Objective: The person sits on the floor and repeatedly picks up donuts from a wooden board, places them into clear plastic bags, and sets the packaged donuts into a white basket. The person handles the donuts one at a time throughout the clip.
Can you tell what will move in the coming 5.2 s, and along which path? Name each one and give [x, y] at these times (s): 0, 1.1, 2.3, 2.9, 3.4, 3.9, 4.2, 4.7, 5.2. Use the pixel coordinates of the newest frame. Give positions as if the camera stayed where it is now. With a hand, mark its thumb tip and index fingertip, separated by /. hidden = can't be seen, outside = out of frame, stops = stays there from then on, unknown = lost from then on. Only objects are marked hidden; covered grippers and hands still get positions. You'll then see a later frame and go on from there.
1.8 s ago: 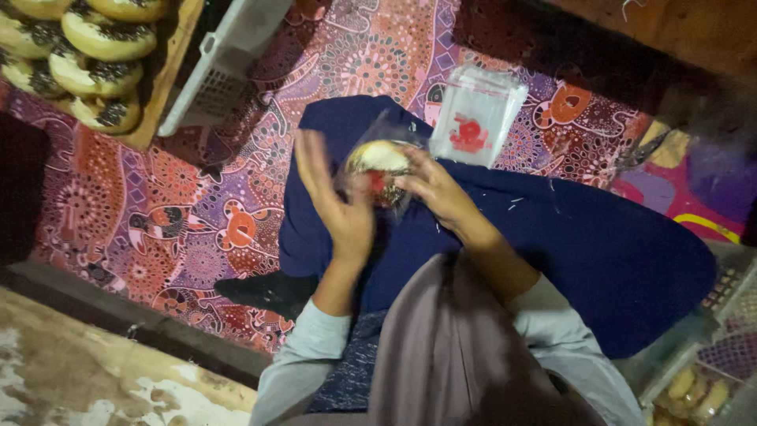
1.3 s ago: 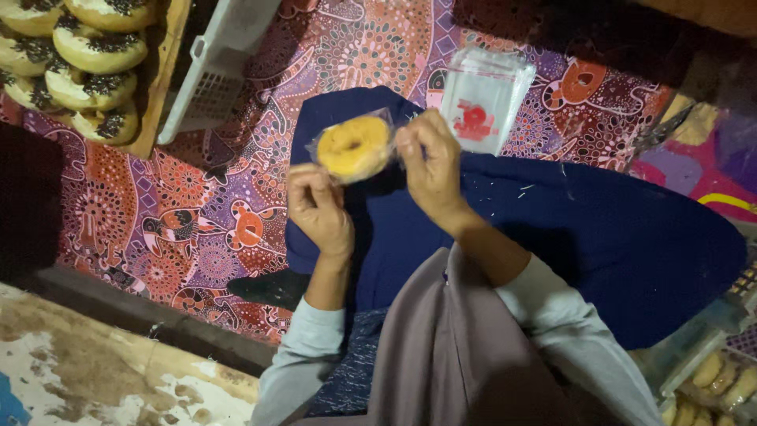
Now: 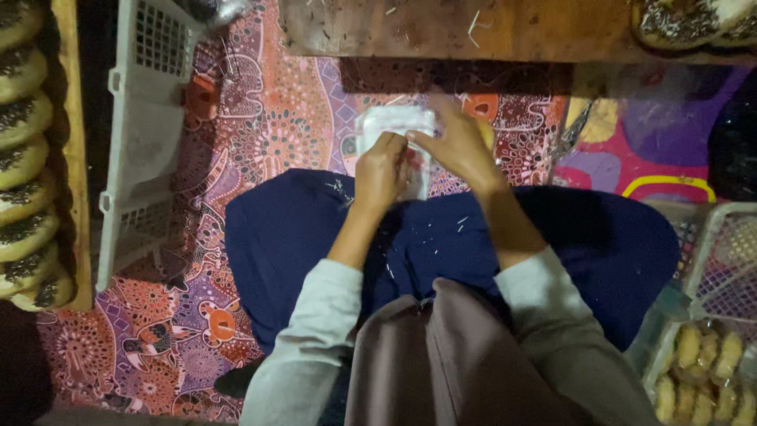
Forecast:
chocolate and cheese donut: hidden outside outside outside outside [358, 107] [283, 278] [267, 329] [302, 265]
clear plastic bag with red logo: [396, 148] outside outside outside outside [349, 96] [295, 254] [279, 310] [307, 255]
left hand: [406, 157]/[404, 145] outside [446, 25]/[447, 20] outside outside [416, 190]/[359, 123] [267, 276]/[272, 267] [256, 283]/[268, 273] [237, 302]/[227, 268]
right hand: [419, 135]/[437, 97] [439, 28]/outside [442, 21]/outside outside [448, 61]/outside [379, 143]/[384, 51] [322, 262]/[325, 237] [256, 296]/[224, 283] [333, 262]/[319, 236]

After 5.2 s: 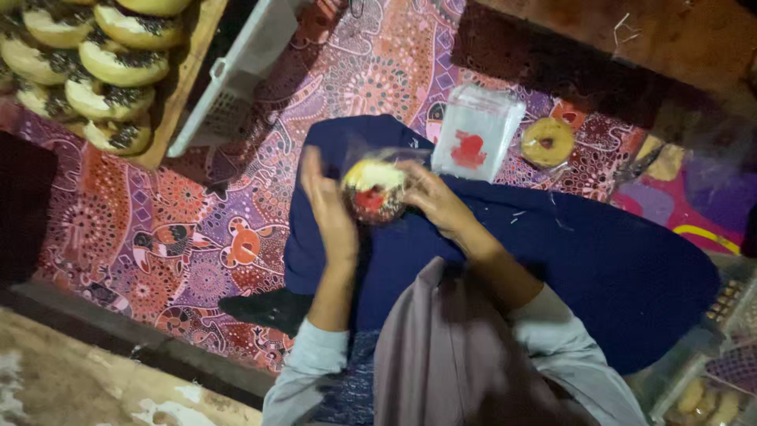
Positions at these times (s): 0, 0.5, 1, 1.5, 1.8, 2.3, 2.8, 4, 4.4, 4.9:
chocolate and cheese donut: [375, 189] [360, 154] [540, 135] [554, 131] stops
chocolate and cheese donut: hidden hidden hidden hidden hidden hidden outside [376, 160] [351, 197] [361, 168]
clear plastic bag with red logo: [377, 185] [358, 155] [540, 135] [554, 131] stops
clear plastic bag with red logo: [475, 134] [475, 134] [496, 116] [498, 112] [506, 91] [492, 25] outside [381, 152] [368, 182] [370, 160]
left hand: [336, 183]/[326, 156] [323, 181]/[327, 187] [497, 113]/[501, 93] [501, 106]/[497, 76] [485, 65]/[484, 44] [488, 30]/outside outside [351, 152]/[354, 144] [342, 170]/[346, 161] [349, 171]/[341, 156]
right hand: [402, 199]/[393, 173] [405, 153]/[410, 164] [565, 118]/[572, 111] [507, 94]/[503, 92] [532, 62]/[530, 55] [490, 62]/[489, 23] outside [392, 156]/[394, 141] [360, 180]/[348, 159] [397, 182]/[385, 151]

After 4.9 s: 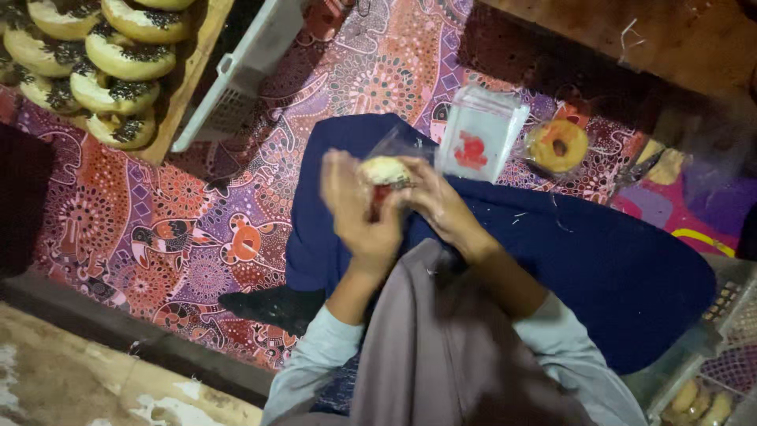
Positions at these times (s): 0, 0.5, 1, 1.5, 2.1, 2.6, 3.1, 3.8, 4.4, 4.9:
chocolate and cheese donut: [386, 183] [377, 167] [419, 175] [561, 165] outside hidden hidden hidden hidden hidden
clear plastic bag with red logo: [388, 175] [377, 165] [417, 175] [561, 165] outside hidden hidden hidden hidden hidden
clear plastic bag with red logo: [479, 136] [479, 136] [479, 136] [479, 136] [479, 136] [479, 136] [488, 152] [558, 131] [682, 83] [655, 69]
left hand: [368, 185]/[361, 169] [346, 192]/[350, 201] [398, 193]/[397, 201] [562, 153]/[529, 131] [582, 175]/[577, 151] [478, 115]/[476, 112] [476, 154]/[474, 145] [530, 102]/[531, 97] [616, 134]/[622, 101] [621, 49]/[623, 30]
right hand: [412, 198]/[402, 167] [423, 173]/[422, 184] [463, 172]/[471, 158] [573, 155]/[599, 161] outside outside [530, 160]/[536, 148] [588, 113]/[616, 85] [623, 133]/[662, 88] [751, 122]/outside

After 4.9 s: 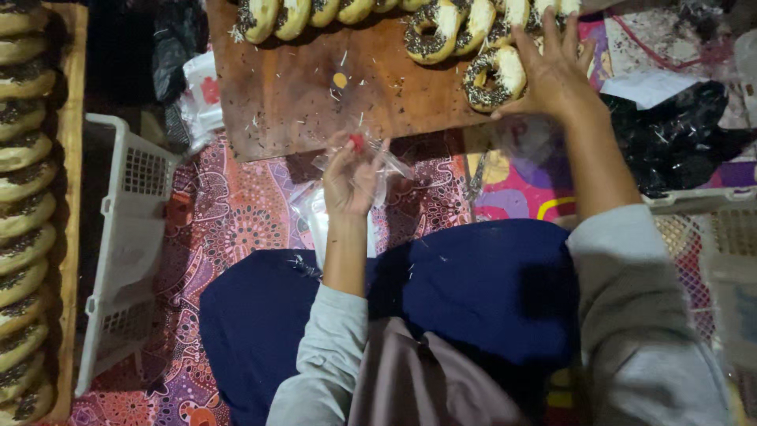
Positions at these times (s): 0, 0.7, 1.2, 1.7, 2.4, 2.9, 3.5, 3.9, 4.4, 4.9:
chocolate and cheese donut: [493, 79] [374, 169] [349, 240] [324, 252] [240, 424] [250, 404] [250, 385] [261, 363] [322, 290] hidden
clear plastic bag with red logo: [364, 163] [346, 160] [334, 209] [332, 231] [249, 402] [261, 381] [251, 364] [266, 359] [323, 289] hidden
clear plastic bag with red logo: [325, 215] [325, 215] [325, 215] [325, 215] [325, 215] [325, 215] [325, 215] [325, 215] [325, 215] [338, 230]
left hand: [349, 150]/[341, 138] [319, 165]/[330, 150] [301, 210]/[305, 172] [378, 278]/[362, 269] [238, 375]/[240, 366] [243, 389]/[246, 374] [237, 402]/[229, 385] [237, 377]/[247, 377] [304, 318]/[306, 323] [321, 222]/[322, 221]
right hand: [494, 121]/[508, 37] [381, 205]/[402, 148] [374, 251]/[391, 208] [354, 259]/[366, 218] [250, 399]/[238, 391] [270, 336]/[261, 319] [295, 372]/[279, 332] [278, 326]/[278, 330] [338, 262]/[339, 253] [357, 220]/[354, 191]

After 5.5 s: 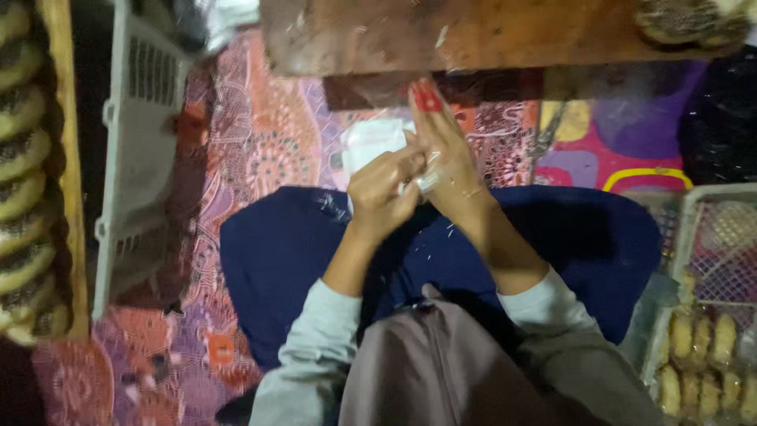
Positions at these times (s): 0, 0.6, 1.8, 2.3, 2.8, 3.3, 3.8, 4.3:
chocolate and cheese donut: hidden outside [304, 318] [282, 323] [311, 277] [369, 214] [458, 162] [460, 160]
clear plastic bag with red logo: [428, 130] [401, 68] [303, 304] [276, 311] [310, 277] [369, 214] [456, 162] [459, 160]
clear plastic bag with red logo: [374, 148] [374, 148] [374, 148] [374, 148] [374, 148] [374, 148] [394, 165] [384, 168]
left hand: [410, 165]/[404, 142] [355, 44]/[373, 30] [262, 300]/[270, 289] [257, 337]/[262, 321] [260, 295]/[271, 294] [339, 237]/[337, 240] [389, 176]/[385, 160] [353, 142]/[349, 133]
right hand: [408, 148]/[405, 113] outside [295, 320]/[291, 311] [326, 278]/[310, 244] [323, 252]/[315, 256] [385, 184]/[390, 171] [460, 129]/[461, 117] [387, 163]/[388, 136]

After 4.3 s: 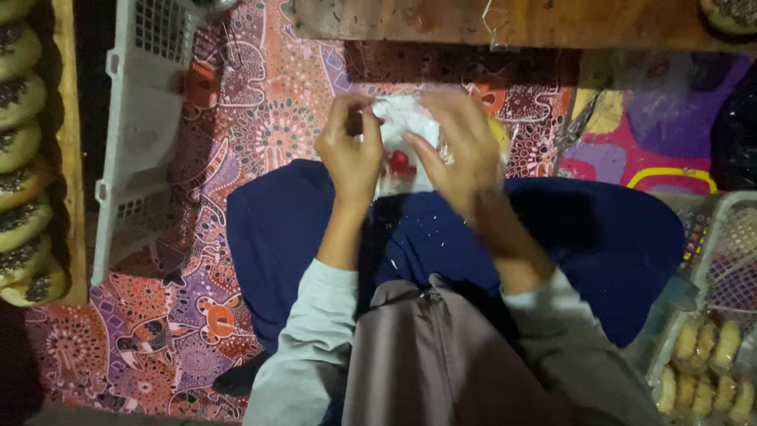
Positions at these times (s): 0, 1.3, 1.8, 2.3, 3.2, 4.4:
chocolate and cheese donut: hidden hidden outside [267, 91] [292, 293] [269, 244]
clear plastic bag with red logo: [402, 136] outside [249, 4] [263, 86] [293, 278] [271, 242]
left hand: [369, 106]/[367, 95] outside [196, 25]/outside [343, 179]/[266, 128] [263, 255]/[268, 245] [240, 279]/[253, 280]
right hand: [407, 130]/[412, 99] outside [317, 20]/outside [293, 131]/[292, 61] [291, 271]/[284, 264] [305, 231]/[310, 233]

